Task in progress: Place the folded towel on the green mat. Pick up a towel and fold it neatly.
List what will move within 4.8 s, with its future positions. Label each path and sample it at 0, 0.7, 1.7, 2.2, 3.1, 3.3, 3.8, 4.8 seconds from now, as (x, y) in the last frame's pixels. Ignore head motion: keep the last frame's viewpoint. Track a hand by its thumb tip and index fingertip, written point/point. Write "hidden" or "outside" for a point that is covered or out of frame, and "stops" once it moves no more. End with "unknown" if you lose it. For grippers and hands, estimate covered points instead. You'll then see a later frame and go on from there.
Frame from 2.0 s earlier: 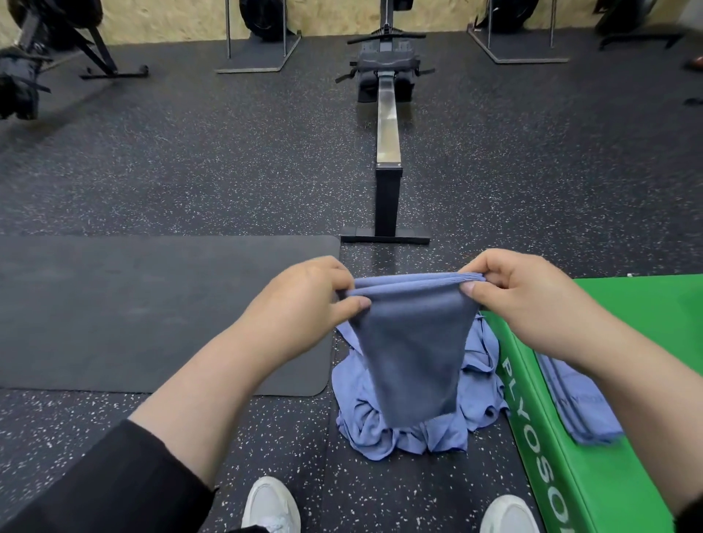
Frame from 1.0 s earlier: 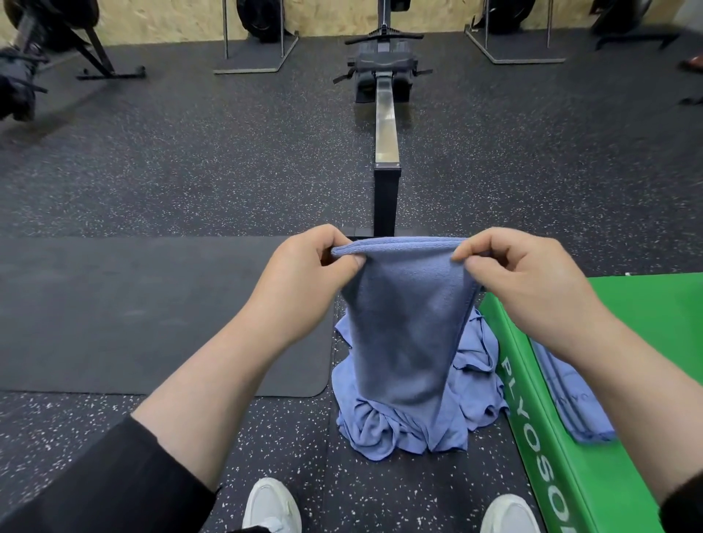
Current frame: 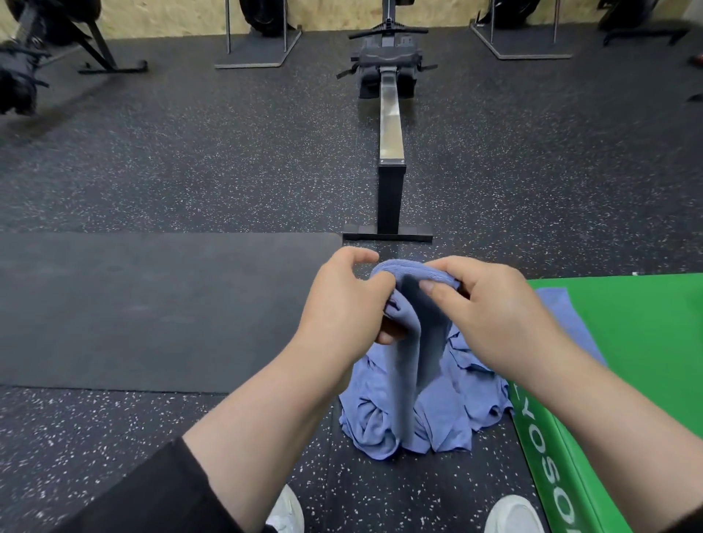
blue towel: (413, 341) (410, 339) (368, 296) (395, 319) (668, 337) (673, 361) (646, 384) (613, 352)
left hand: (383, 278)/(384, 255) (412, 280)/(409, 273) (336, 184)/(337, 185) (327, 192)/(325, 196) (593, 238)/(596, 231) (622, 270)/(628, 259) (632, 310)/(629, 296) (428, 310)/(424, 310)
right hand: (425, 281)/(412, 279) (423, 278)/(415, 261) (377, 339)/(388, 346) (422, 321)/(450, 356) outside outside (685, 448)/(693, 426) (515, 324)/(507, 317)

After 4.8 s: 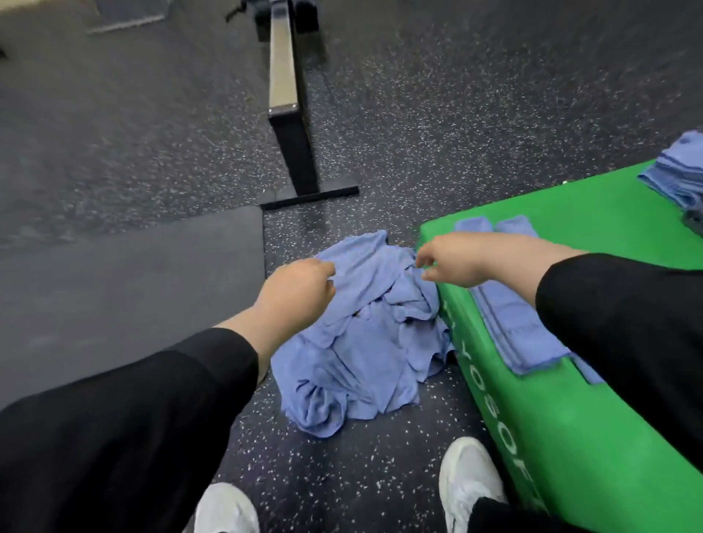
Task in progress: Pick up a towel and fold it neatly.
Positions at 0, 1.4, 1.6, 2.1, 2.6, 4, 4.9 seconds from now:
blue towel: (357, 275) (317, 279) (305, 287) (305, 318) (294, 312) (271, 281) (259, 325)
left hand: (324, 278)/(324, 278) (279, 303)/(280, 309) (266, 273)/(272, 275) (243, 241)/(258, 191) (253, 261)/(237, 288) (204, 214)/(220, 249) (235, 216)/(234, 245)
right hand: (421, 272)/(417, 264) (334, 284)/(337, 276) (333, 255)/(330, 264) (269, 172)/(238, 185) (286, 157)/(267, 174) (303, 146)/(300, 166) (244, 242)/(241, 248)

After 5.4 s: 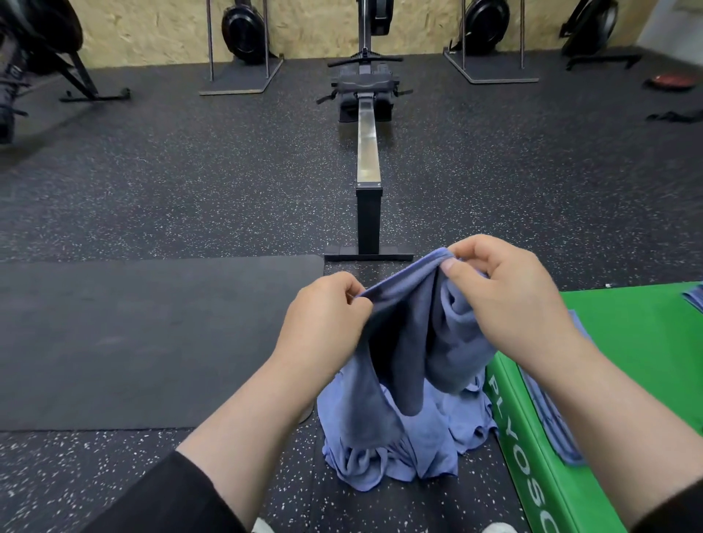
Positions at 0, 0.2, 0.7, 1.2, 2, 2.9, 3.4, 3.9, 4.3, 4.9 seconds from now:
blue towel: (406, 341) (408, 330) (415, 369) (410, 354) (408, 347) (415, 330) (411, 369) (416, 352) (425, 330) (412, 359)
left hand: (356, 302)/(365, 309) (352, 277)/(360, 289) (398, 276)/(401, 303) (376, 301)/(385, 307) (371, 275)/(385, 285) (341, 275)/(345, 293) (395, 275)/(372, 313) (351, 301)/(360, 300) (365, 265)/(365, 293) (364, 265)/(364, 283)
right hand: (446, 258)/(440, 266) (454, 263)/(452, 273) (410, 294)/(400, 256) (424, 271)/(424, 284) (415, 290)/(413, 260) (448, 261)/(452, 281) (399, 305)/(392, 280) (419, 282)/(426, 295) (427, 283)/(424, 265) (430, 278)/(429, 290)

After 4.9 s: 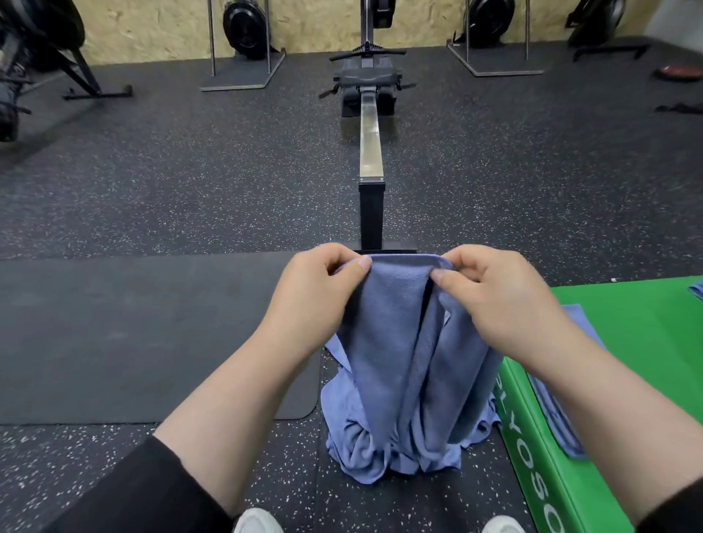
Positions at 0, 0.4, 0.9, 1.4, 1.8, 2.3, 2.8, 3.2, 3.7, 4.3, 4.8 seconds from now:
blue towel: (415, 352) (410, 351) (389, 351) (401, 355) (388, 367) (401, 365) (409, 376) (396, 363) (391, 348) (379, 364) (365, 365)
left hand: (367, 258)/(367, 276) (360, 247)/(359, 270) (390, 267)/(379, 284) (405, 281)/(422, 283) (400, 280)/(406, 292) (385, 304)/(424, 289) (403, 301)/(398, 309) (396, 330)/(392, 328) (333, 323)/(345, 322) (285, 341)/(287, 344) (227, 301)/(228, 314)
right hand: (434, 271)/(432, 283) (432, 274)/(429, 268) (430, 276)/(417, 264) (416, 284)/(413, 276) (413, 290)/(400, 287) (425, 275)/(413, 275) (421, 292)/(412, 285) (433, 285)/(433, 289) (459, 266)/(451, 268) (497, 279)/(490, 283) (500, 284)/(491, 291)

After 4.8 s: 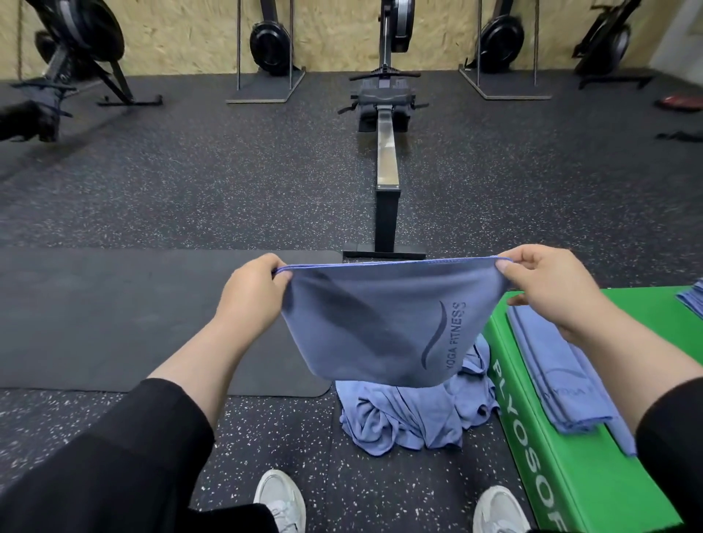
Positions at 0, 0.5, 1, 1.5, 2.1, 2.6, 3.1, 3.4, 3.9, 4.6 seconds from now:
blue towel: (390, 321) (390, 312) (390, 320) (366, 360) (415, 317) (399, 301) (403, 299) (405, 299) (406, 326) (414, 322)
left hand: (282, 267)/(281, 278) (280, 261)/(277, 276) (294, 229)/(302, 242) (425, 247)/(413, 252) (383, 310)/(363, 314) (310, 259)/(311, 269) (300, 250)/(304, 260) (324, 251)/(318, 259) (385, 256)/(391, 272) (423, 277)/(438, 286)
right hand: (499, 261)/(492, 266) (516, 267)/(520, 273) (512, 289)/(518, 289) (401, 280)/(402, 279) (469, 231)/(461, 244) (489, 261)/(479, 261) (510, 262)/(500, 262) (501, 267)/(498, 269) (445, 278)/(435, 278) (429, 258)/(422, 274)

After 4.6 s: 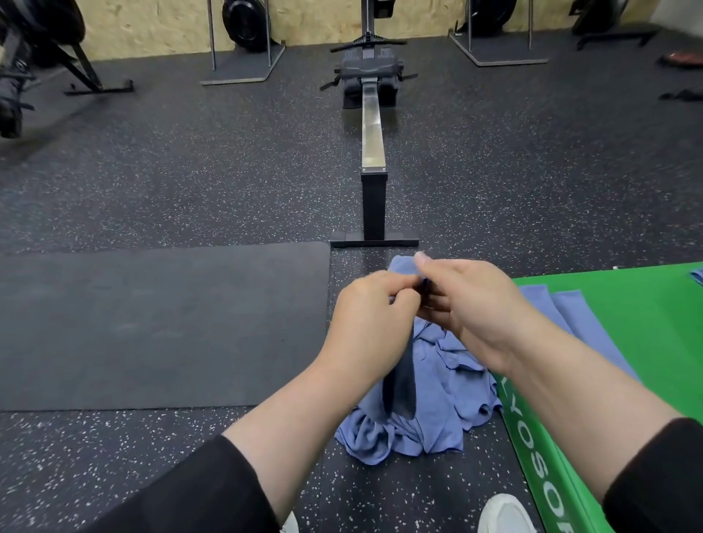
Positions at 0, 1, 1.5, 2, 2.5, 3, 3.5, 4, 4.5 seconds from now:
blue towel: (398, 346) (397, 350) (384, 312) (389, 331) (396, 322) (389, 343) (358, 333) (365, 322) (374, 336)
left hand: (406, 290)/(426, 299) (352, 309)/(333, 326) (347, 285)/(330, 271) (339, 271)/(334, 283) (380, 297)/(368, 284) (367, 299)/(388, 303) (352, 288)/(373, 285) (355, 284)/(368, 266) (363, 283)/(363, 233)
right hand: (413, 265)/(404, 286) (426, 285)/(412, 290) (440, 271)/(428, 278) (448, 271)/(433, 277) (411, 273)/(408, 279) (403, 280)/(404, 283) (382, 314)/(351, 285) (396, 307)/(351, 279) (397, 301)/(365, 284)

